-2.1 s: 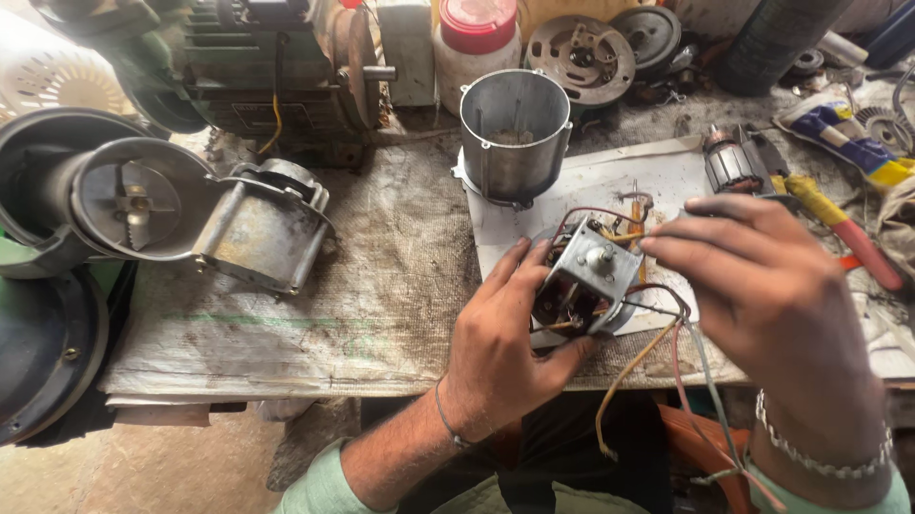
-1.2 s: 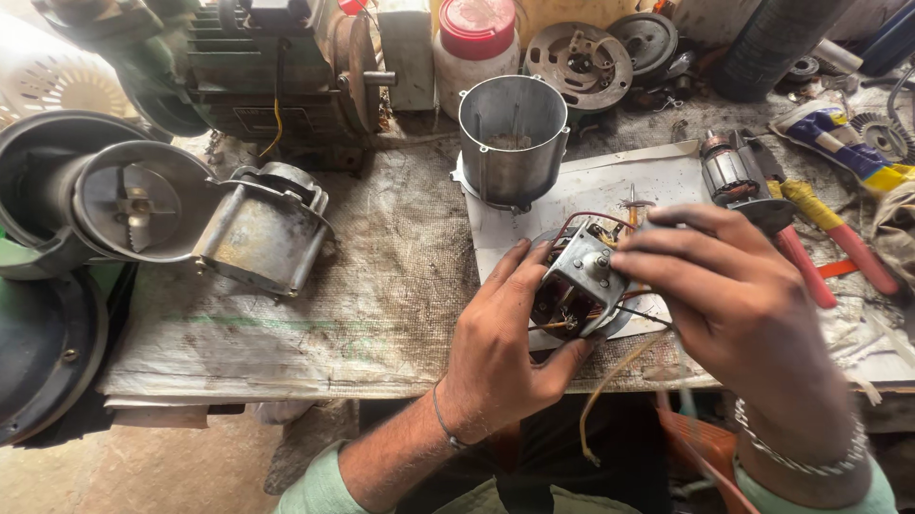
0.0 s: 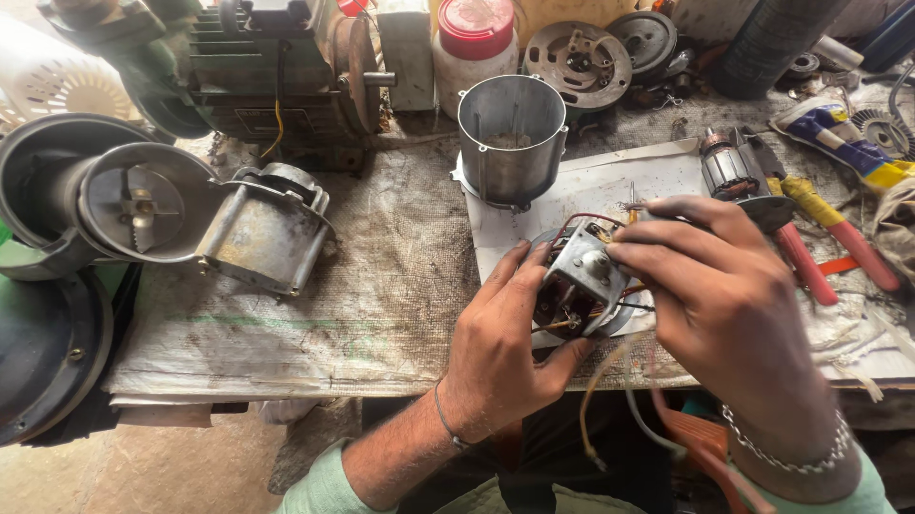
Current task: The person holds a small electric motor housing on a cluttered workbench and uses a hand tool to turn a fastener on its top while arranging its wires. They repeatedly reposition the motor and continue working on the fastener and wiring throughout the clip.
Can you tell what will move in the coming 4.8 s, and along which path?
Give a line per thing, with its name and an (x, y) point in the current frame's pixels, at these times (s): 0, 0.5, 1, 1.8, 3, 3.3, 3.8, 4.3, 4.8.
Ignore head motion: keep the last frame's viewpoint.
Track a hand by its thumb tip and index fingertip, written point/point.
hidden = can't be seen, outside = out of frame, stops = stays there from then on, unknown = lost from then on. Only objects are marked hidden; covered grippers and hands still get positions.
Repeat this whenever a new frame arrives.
flat dark blue hand tool: (638, 240) hidden hidden (649, 270) (671, 256) (656, 279) (659, 250) (651, 256) (644, 261)
left hand: (580, 341)/(549, 250) (579, 345)/(546, 251) (581, 340)/(546, 253) (583, 341)/(547, 257) (584, 341)/(548, 260) (583, 341)/(550, 262) stops
right hand: (656, 275)/(625, 245) (645, 269)/(611, 241) (672, 294)/(633, 264) (651, 321)/(611, 295) (688, 306)/(640, 272) (676, 347)/(616, 313) (670, 307)/(627, 278) (667, 289)/(627, 261) (658, 295)/(629, 272)

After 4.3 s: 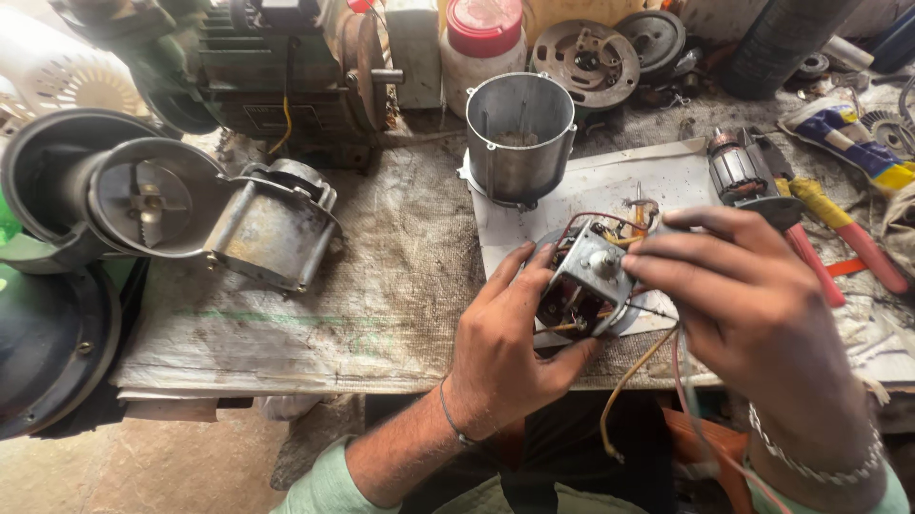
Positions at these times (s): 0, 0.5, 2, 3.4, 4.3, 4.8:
right hand: (674, 289)/(634, 261) (665, 295)/(636, 271) (666, 291)/(633, 266) (662, 281)/(630, 250) (667, 288)/(624, 245) (701, 310)/(642, 270)

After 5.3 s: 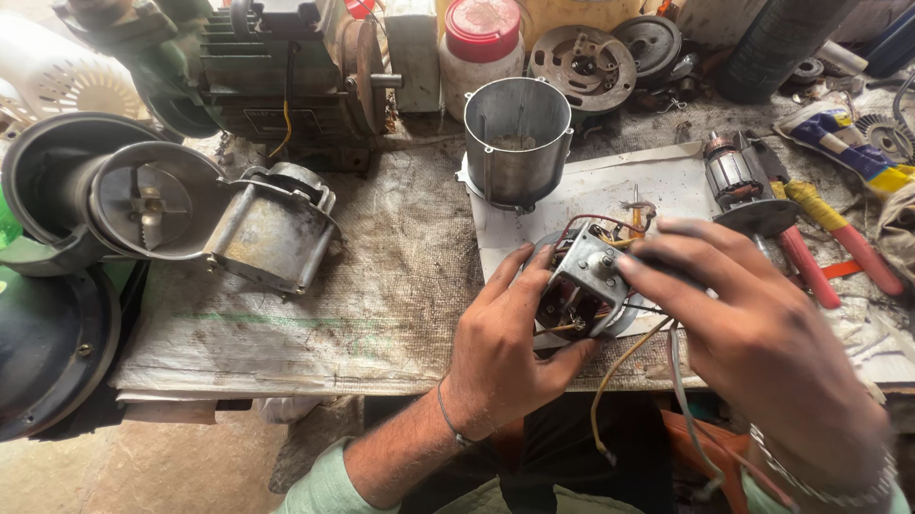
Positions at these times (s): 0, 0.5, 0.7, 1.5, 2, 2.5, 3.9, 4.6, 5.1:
flat dark blue hand tool: (655, 266) (649, 256) (644, 255) (653, 267) (712, 248) (765, 418) (639, 302) (646, 295) (632, 307)
left hand: (583, 344)/(550, 259) (581, 345)/(549, 265) (583, 344)/(546, 255) (607, 356)/(553, 286) (587, 356)/(559, 228) (595, 354)/(563, 239) (609, 357)/(562, 241) (617, 354)/(561, 253) (606, 349)/(567, 256)
right hand: (685, 298)/(624, 257) (672, 290)/(616, 253) (677, 286)/(620, 246) (666, 310)/(620, 283) (729, 278)/(693, 255) (765, 457)/(755, 434) (665, 338)/(612, 297) (670, 333)/(622, 289) (654, 347)/(606, 308)

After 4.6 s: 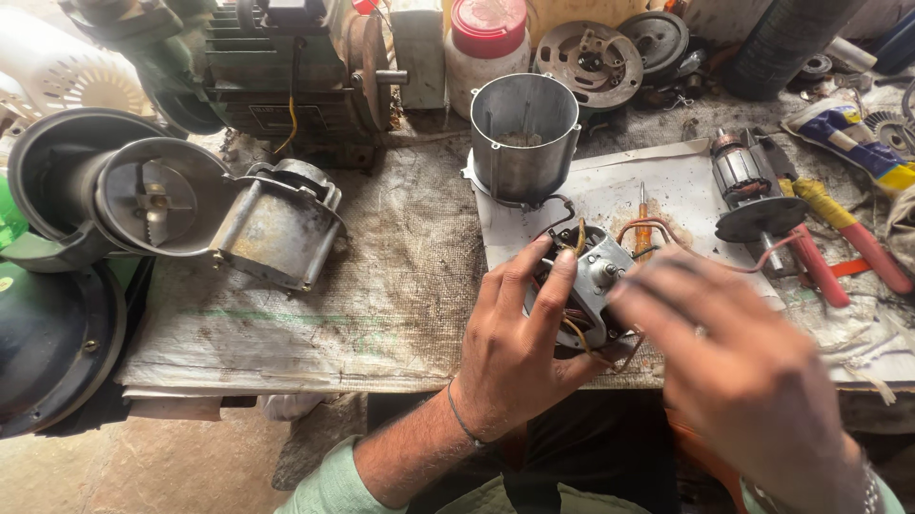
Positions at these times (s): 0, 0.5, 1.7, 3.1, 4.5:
flat dark blue hand tool: (652, 293) (638, 305) (646, 301) (648, 296) (645, 307)
right hand: (676, 331)/(628, 286) (660, 345)/(612, 306) (666, 335)/(615, 303) (674, 328)/(621, 301) (671, 347)/(618, 311)

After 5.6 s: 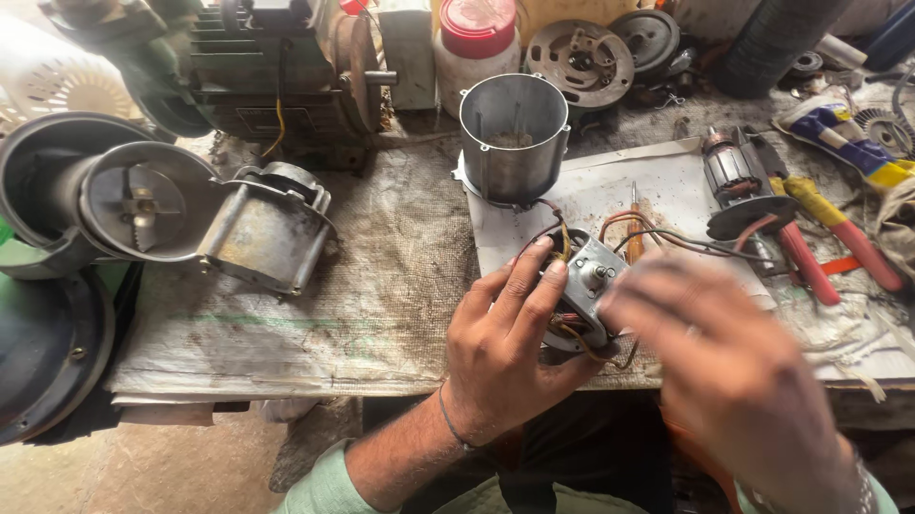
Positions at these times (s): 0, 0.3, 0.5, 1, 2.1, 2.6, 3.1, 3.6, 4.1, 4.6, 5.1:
flat dark blue hand tool: (639, 303) (620, 314) (630, 311) (642, 273) (634, 286) (642, 280) (639, 283) (637, 281) (639, 270) stops
right hand: (666, 334)/(618, 295) (660, 350)/(601, 315) (659, 346)/(602, 305) (671, 317)/(626, 273) (657, 322)/(608, 290) (664, 318)/(620, 285) (658, 329)/(610, 291) (660, 320)/(613, 287) (659, 311)/(622, 282) (657, 312)/(618, 279) (663, 311)/(613, 277)

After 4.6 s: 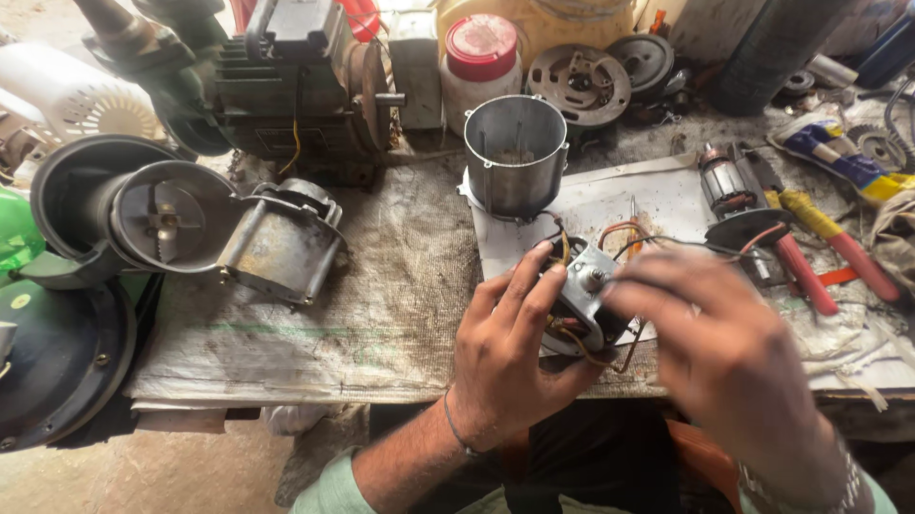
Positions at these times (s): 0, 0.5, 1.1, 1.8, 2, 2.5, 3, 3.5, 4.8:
small electric motor with wires: (583, 294) (584, 296) (587, 296) (587, 300) (588, 298) (579, 298) (580, 297) (579, 297) (580, 314)
flat dark blue hand tool: (638, 283) (640, 282) (645, 287) (643, 282) (640, 296) (635, 290) (638, 291) (641, 285) (637, 333)
left hand: (606, 350)/(555, 263) (601, 359)/(558, 264) (610, 364)/(558, 267) (608, 367)/(552, 274) (608, 366)/(555, 273) (600, 360)/(553, 266) (603, 360)/(553, 266) (599, 357)/(552, 266) (600, 382)/(528, 261)
right hand: (658, 322)/(619, 290) (663, 321)/(613, 288) (680, 322)/(627, 286) (666, 306)/(619, 281) (665, 324)/(614, 295) (654, 321)/(610, 298) (660, 325)/(611, 296) (662, 326)/(615, 290) (664, 360)/(609, 326)

